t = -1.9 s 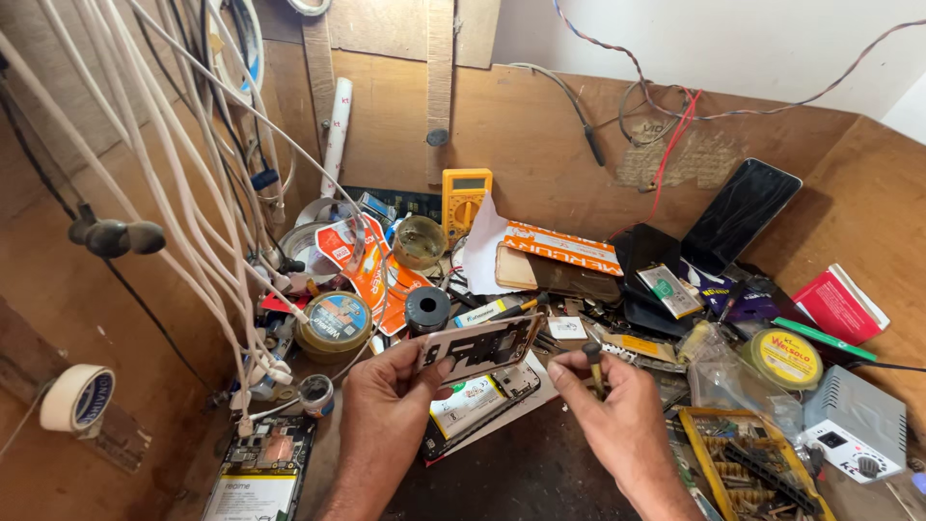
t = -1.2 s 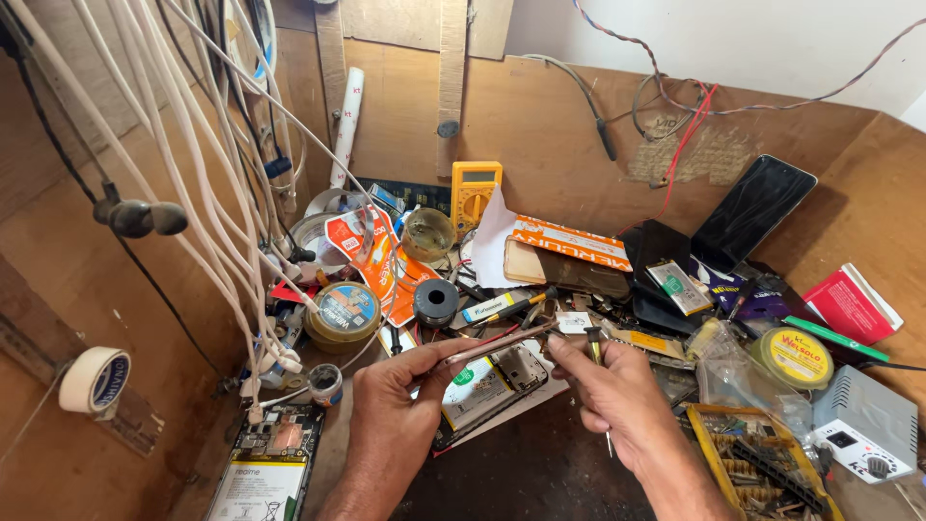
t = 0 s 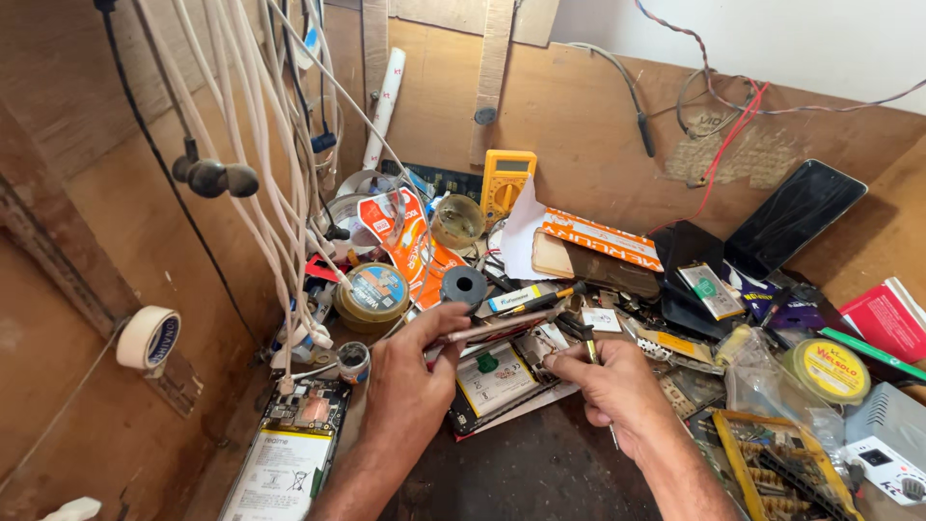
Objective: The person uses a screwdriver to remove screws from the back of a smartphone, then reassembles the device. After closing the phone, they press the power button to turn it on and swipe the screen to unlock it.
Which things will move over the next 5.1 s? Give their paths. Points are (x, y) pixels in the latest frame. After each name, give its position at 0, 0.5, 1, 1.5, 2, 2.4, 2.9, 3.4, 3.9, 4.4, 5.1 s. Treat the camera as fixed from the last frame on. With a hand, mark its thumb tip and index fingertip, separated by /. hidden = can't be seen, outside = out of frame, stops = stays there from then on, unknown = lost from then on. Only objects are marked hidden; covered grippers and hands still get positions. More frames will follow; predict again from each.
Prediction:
rose-gold phone back cover: (495, 327) (502, 320) (506, 330) (510, 323) (505, 322) (500, 321) (502, 329) (505, 331) (505, 333) (509, 334) (511, 344)
yellow-green screwdriver with black cap: (598, 373) (590, 355) (596, 351) (609, 335) (601, 340) (598, 343) (598, 349) (595, 349) (591, 350) (599, 349) (594, 356)
left hand: (458, 340)/(463, 307) (460, 329)/(459, 313) (453, 341)/(462, 327) (451, 325)/(462, 312) (456, 322)/(459, 314) (446, 323)/(442, 292) (460, 333)/(458, 320) (462, 342)/(464, 325) (465, 341)/(465, 329) (471, 350)/(470, 340) (481, 363)/(475, 345)
right hand: (551, 361)/(554, 368) (549, 368)/(561, 371) (556, 364)/(565, 369) (564, 343)/(575, 350) (558, 349)/(569, 354) (555, 355)/(571, 359) (556, 363)/(567, 363) (554, 368)/(567, 371) (551, 368)/(559, 371) (559, 363)/(564, 366) (557, 370)/(569, 377)

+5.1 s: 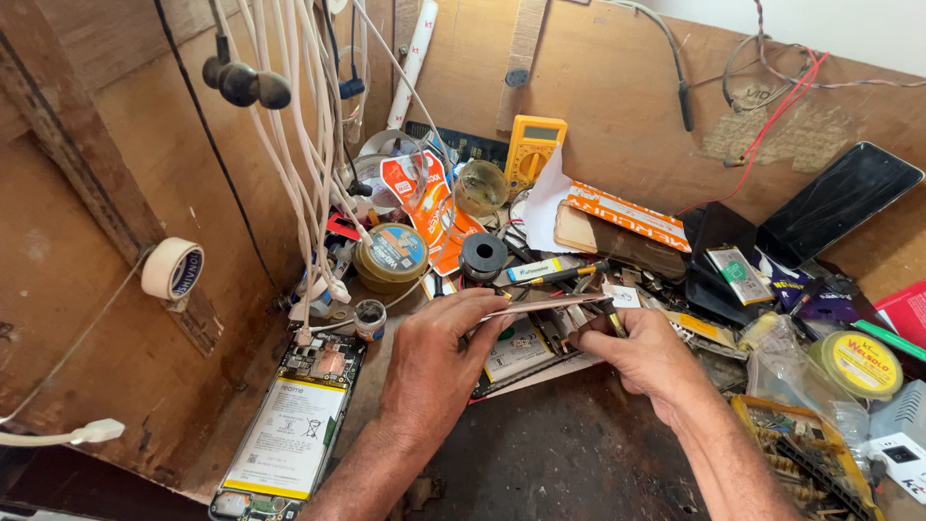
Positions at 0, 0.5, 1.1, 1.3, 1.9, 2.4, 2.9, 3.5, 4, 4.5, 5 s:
left hand: (504, 320)/(498, 303) (506, 321)/(500, 305) (512, 336)/(504, 313) (513, 339)/(513, 312) (507, 362)/(540, 333) (535, 415)/(551, 381) (536, 408)/(554, 377) (536, 402)/(556, 378) (537, 396)/(558, 372) (543, 397)/(557, 375) (548, 395)/(555, 374)

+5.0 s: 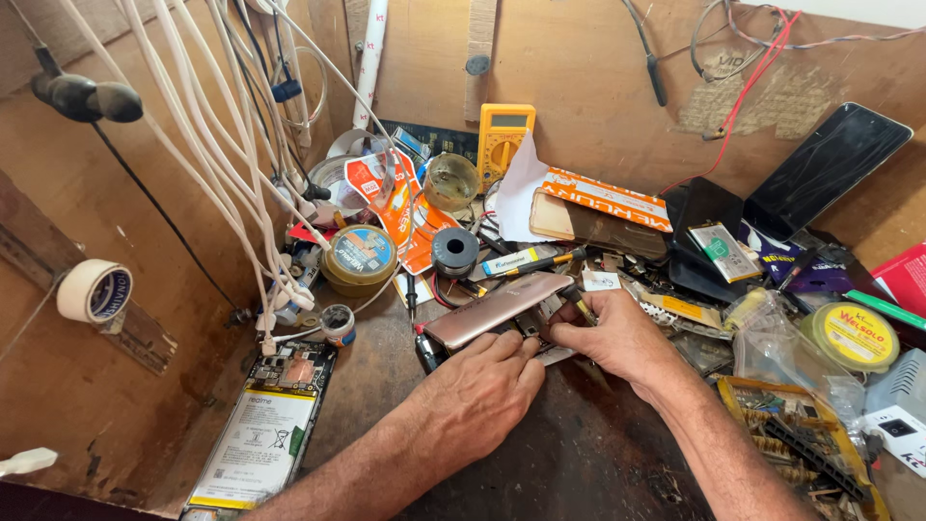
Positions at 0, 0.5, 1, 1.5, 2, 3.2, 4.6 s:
left hand: (517, 395)/(523, 372) (511, 397)/(519, 377) (507, 397)/(518, 374) (496, 397)/(517, 373) (510, 392)/(517, 372) (512, 393)/(516, 378) (495, 395)/(518, 373)

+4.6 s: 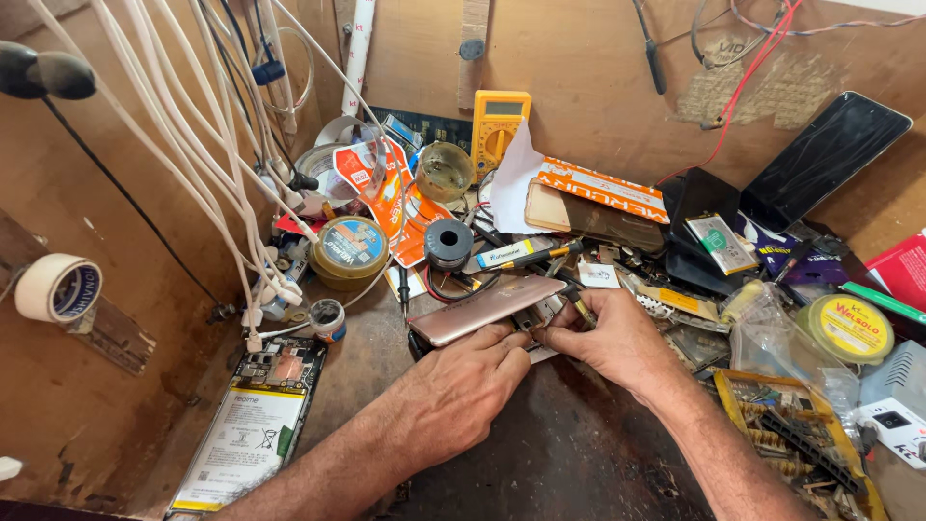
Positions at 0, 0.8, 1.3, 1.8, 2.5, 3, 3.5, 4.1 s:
yellow-green screwdriver with black cap: (583, 310) (583, 311) (582, 311) (581, 311) (586, 311) (613, 323) (610, 339) (603, 343)
left hand: (487, 393)/(511, 370) (502, 391)/(507, 371) stops
right hand: (543, 337)/(561, 341) (545, 335)/(565, 340) (544, 335)/(564, 340) (549, 337)/(563, 340) (544, 335)/(557, 334) (622, 314)/(602, 318) (584, 338)/(586, 332) (577, 343)/(574, 335)

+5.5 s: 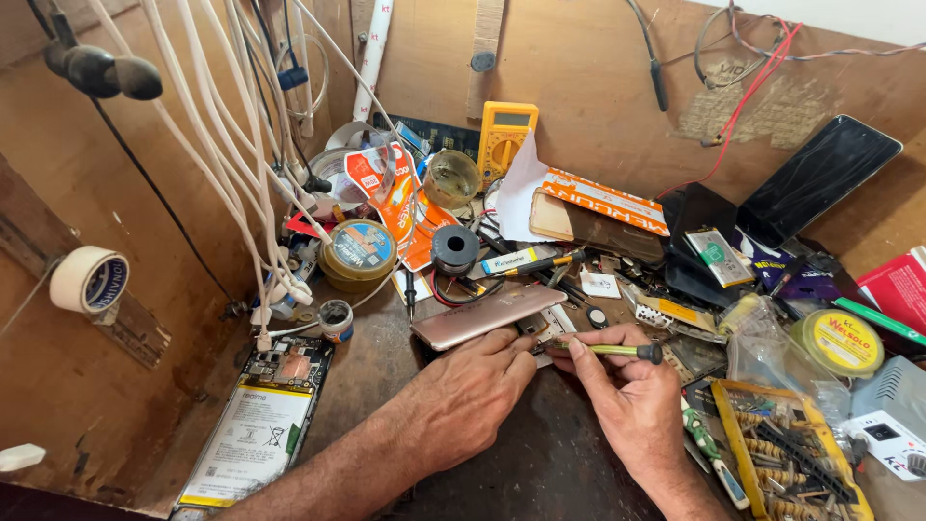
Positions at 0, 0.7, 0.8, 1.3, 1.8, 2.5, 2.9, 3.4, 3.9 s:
yellow-green screwdriver with black cap: (605, 349) (606, 349) (604, 349) (605, 348) (604, 349) (604, 350) (608, 351) (630, 337) (589, 314)
left hand: (496, 393)/(524, 364) (512, 395)/(519, 378) (510, 392)/(520, 374) (506, 393)/(521, 374) (496, 400)/(521, 372) (497, 398)/(522, 371) (503, 396)/(522, 372) (492, 393)/(520, 351) (484, 383)/(508, 339)
right hand: (578, 352)/(575, 344) (579, 349)/(577, 342) (577, 351)/(577, 343) (579, 350)/(576, 342) (576, 349)/(572, 342) (578, 352)/(576, 343) (580, 351)/(575, 346) (609, 331)/(606, 327) (564, 317)/(559, 324)

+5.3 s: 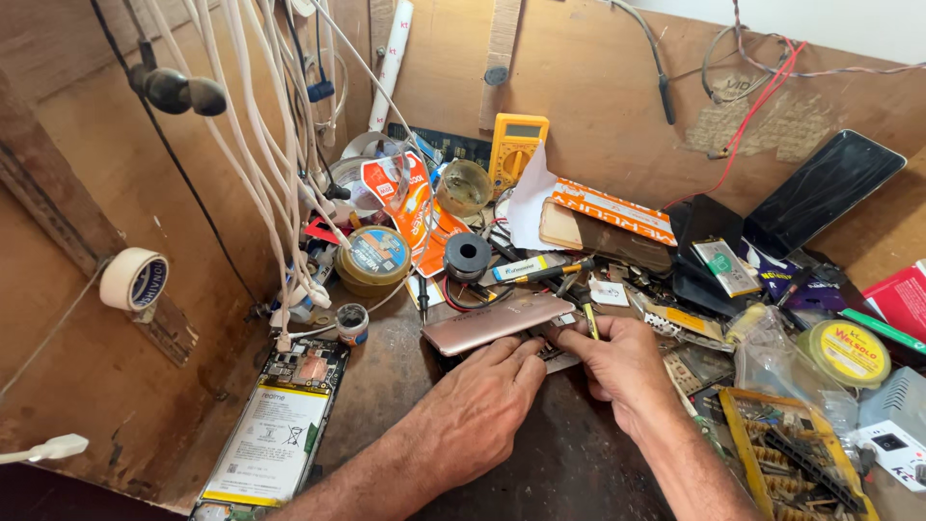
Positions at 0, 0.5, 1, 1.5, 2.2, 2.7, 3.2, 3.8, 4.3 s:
yellow-green screwdriver with black cap: (592, 324) (594, 329) (594, 329) (651, 325) (621, 363) stops
right hand: (557, 331)/(561, 340) (561, 335)/(561, 344) (561, 337)/(559, 344) (648, 305)/(618, 315) (591, 360)/(589, 355) stops

